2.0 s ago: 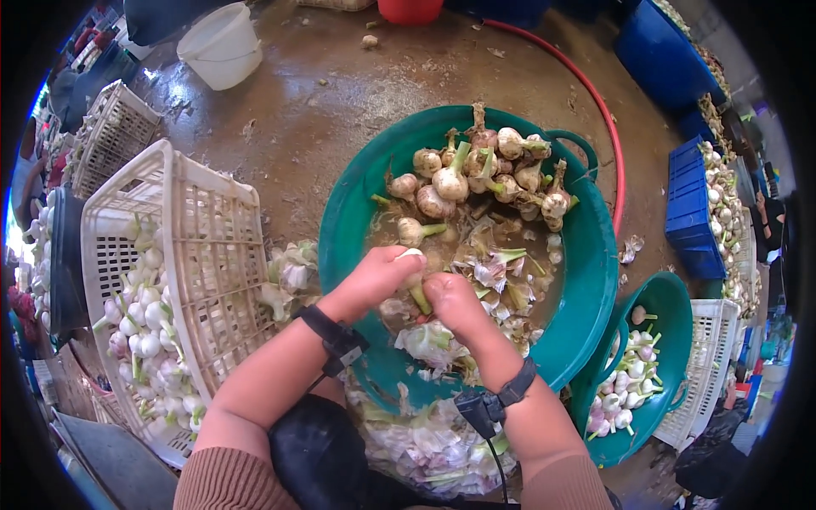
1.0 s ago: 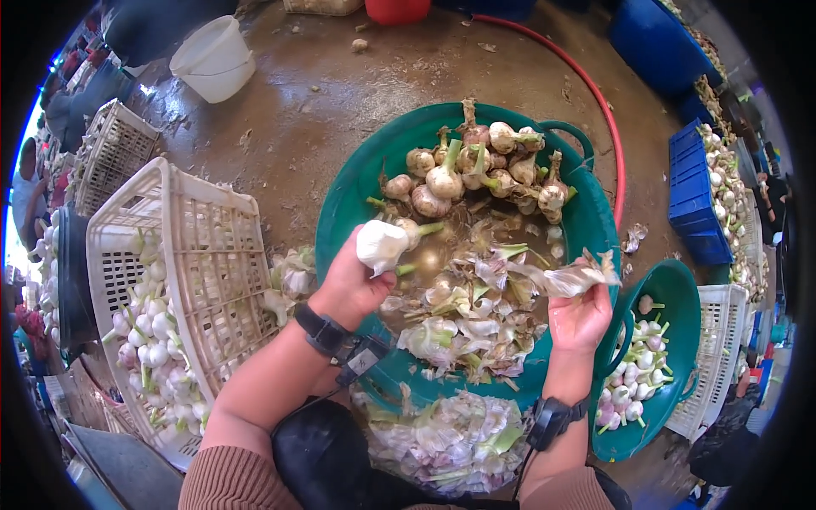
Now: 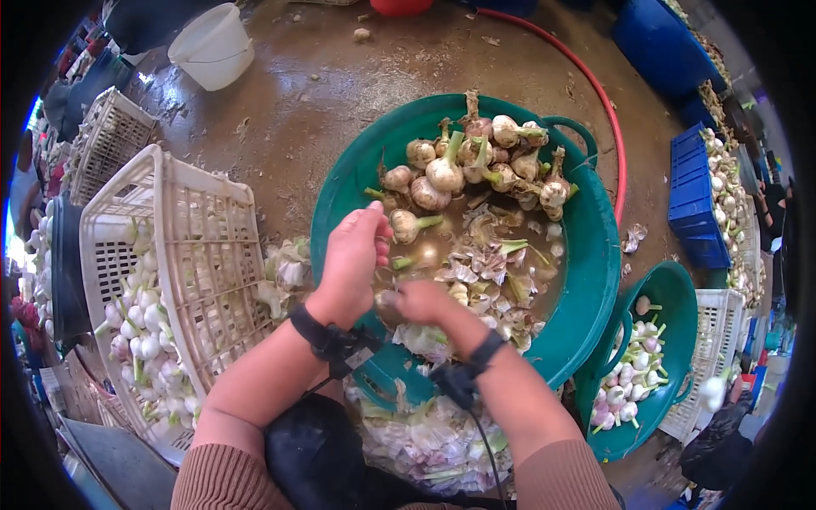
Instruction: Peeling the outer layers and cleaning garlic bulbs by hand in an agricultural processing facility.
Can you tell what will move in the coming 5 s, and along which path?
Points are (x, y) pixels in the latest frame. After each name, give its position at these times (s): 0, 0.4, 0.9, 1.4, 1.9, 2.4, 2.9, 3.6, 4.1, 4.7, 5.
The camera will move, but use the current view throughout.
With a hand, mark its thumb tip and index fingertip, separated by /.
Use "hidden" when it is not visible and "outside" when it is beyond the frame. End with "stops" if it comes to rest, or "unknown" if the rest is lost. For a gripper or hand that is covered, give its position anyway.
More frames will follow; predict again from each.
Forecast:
garlic bulb: (388, 301) (406, 258) (422, 261) (430, 252) (412, 225) (357, 209) hidden hidden hidden hidden hidden
garlic bulb: hidden hidden hidden hidden hidden hidden (413, 230) (412, 257) (443, 242) (413, 252) (407, 241)
left hand: (374, 204)/(382, 223) (424, 251)/(403, 265) (423, 240)/(435, 243) (434, 267)/(444, 235) (388, 219)/(407, 222) (361, 203)/(373, 209) (391, 221)/(390, 214) (421, 246)/(420, 247) (415, 260)/(432, 235) (397, 212)/(391, 240) (382, 203)/(384, 237)
right hand: (392, 294)/(399, 295) (417, 280)/(418, 297) (431, 269)/(425, 279) (472, 243)/(456, 236) (508, 281)/(514, 272) (469, 258)/(468, 260) (419, 264)/(421, 254) (428, 263)/(417, 279) (457, 241)/(441, 235) (424, 280)/(430, 286) (448, 267)/(441, 279)

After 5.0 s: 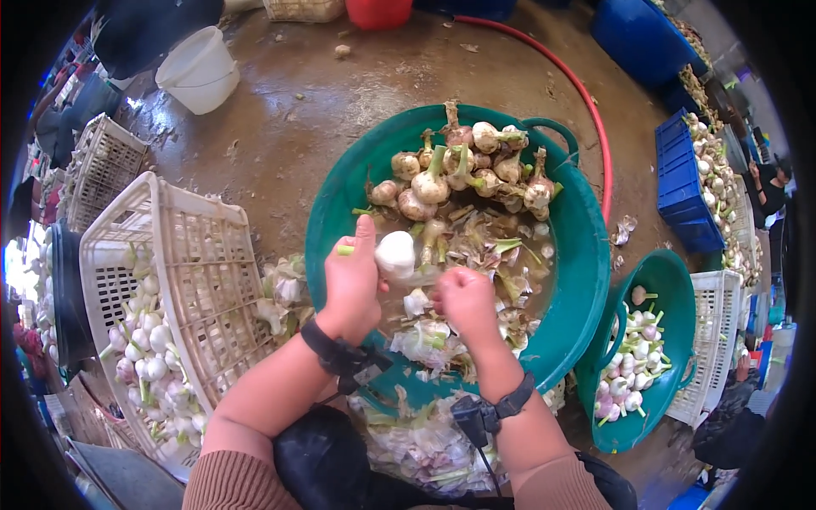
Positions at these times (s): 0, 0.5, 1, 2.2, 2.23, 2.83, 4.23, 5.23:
garlic bulb: hidden hidden hidden hidden hidden (441, 288) (448, 289) (423, 260)
left hand: (369, 219)/(373, 250) (379, 224)/(370, 251) (373, 236)/(388, 250) (443, 286)/(441, 286) (457, 295)/(457, 293) (460, 298)/(454, 272) (431, 298)/(456, 281) (399, 243)/(399, 246)
right hand: (437, 275)/(431, 287) (426, 268)/(429, 277) (448, 280)/(449, 261) (541, 280)/(525, 295) (546, 277)/(531, 292) (450, 307)/(462, 276) (449, 276)/(438, 279) (464, 284)/(461, 287)

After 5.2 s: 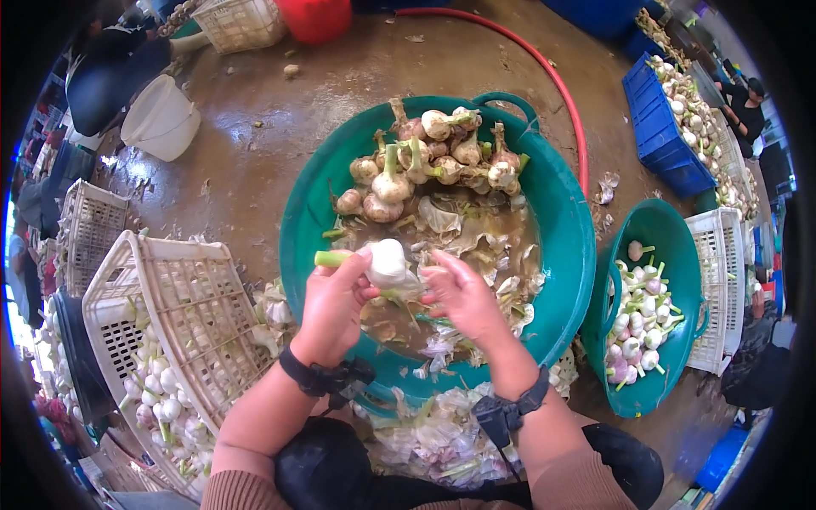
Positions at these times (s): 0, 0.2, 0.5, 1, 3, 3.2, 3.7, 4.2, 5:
garlic bulb: (386, 261) (370, 258) (568, 307) hidden hidden hidden hidden hidden hidden
garlic bulb: hidden hidden hidden hidden (409, 263) (362, 249) (428, 286) (653, 383) hidden
garlic bulb: hidden hidden hidden hidden hidden hidden hidden (370, 300) (377, 281)
left hand: (360, 250)/(361, 252) (349, 245)/(360, 249) (334, 227)/(352, 228) (339, 259)/(337, 254) (396, 294)/(406, 258) (344, 252)/(362, 243) (326, 238)/(366, 254) (348, 242)/(349, 244) (375, 269)/(388, 266)
right hand: (437, 276)/(436, 279) (441, 267)/(434, 266) (516, 235)/(458, 230) (384, 314)/(392, 309) (426, 260)/(410, 264) (454, 304)/(432, 297) (468, 248)/(420, 252) (366, 300)/(374, 304) (395, 281)/(382, 291)

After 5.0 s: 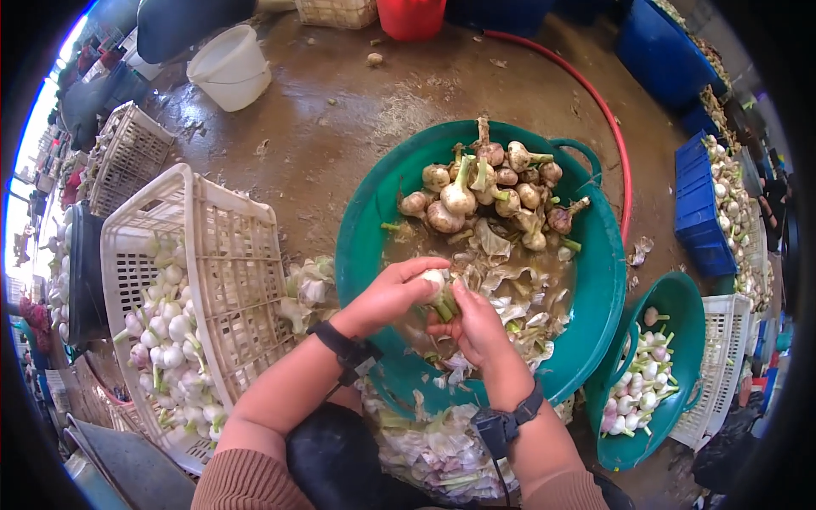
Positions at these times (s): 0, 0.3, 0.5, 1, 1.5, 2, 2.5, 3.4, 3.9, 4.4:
garlic bulb: (433, 286) (433, 293) (457, 302) (571, 348) outside (498, 502) (510, 494) hidden hidden hidden
garlic bulb: hidden hidden hidden hidden hidden hidden hidden hidden (418, 363) (453, 384)
left hand: (440, 274)/(448, 274) (449, 295)/(451, 282) (452, 310)/(475, 278) (553, 315)/(545, 312) (500, 429)/(495, 416) (441, 385)/(448, 386) (494, 427)/(472, 436) (371, 407)/(396, 401) (414, 351)/(414, 344) (446, 359)/(453, 341)
right hand: (449, 290)/(433, 296) (451, 289)/(443, 292) (471, 283)/(457, 288) (553, 390)/(558, 370) (520, 450)/(535, 425) (483, 486)/(479, 486) (508, 457)/(517, 448) (449, 275)/(444, 272) (432, 369)/(431, 373) (470, 377)/(454, 381)

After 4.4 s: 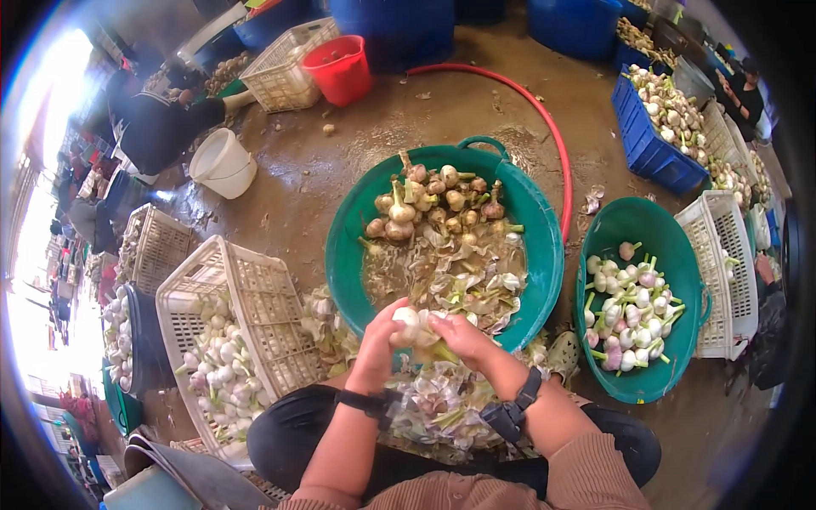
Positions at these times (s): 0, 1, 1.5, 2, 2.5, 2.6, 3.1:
garlic bulb: (408, 326) (401, 321) (725, 278) hidden hidden hidden hidden
garlic bulb: hidden hidden hidden hidden (430, 305) (418, 326) (429, 328)
left hand: (398, 309)/(408, 302) (377, 309)/(392, 316) (400, 314)/(413, 316) (411, 322)/(415, 324) (394, 315)/(401, 320) (411, 312)/(422, 325) (429, 322)/(434, 320)
right hand: (427, 324)/(419, 332) (489, 298)/(475, 296) (474, 241)/(479, 239) (475, 327)/(472, 325) (439, 301)/(445, 302) (435, 320)/(436, 323) (441, 330)/(438, 341)

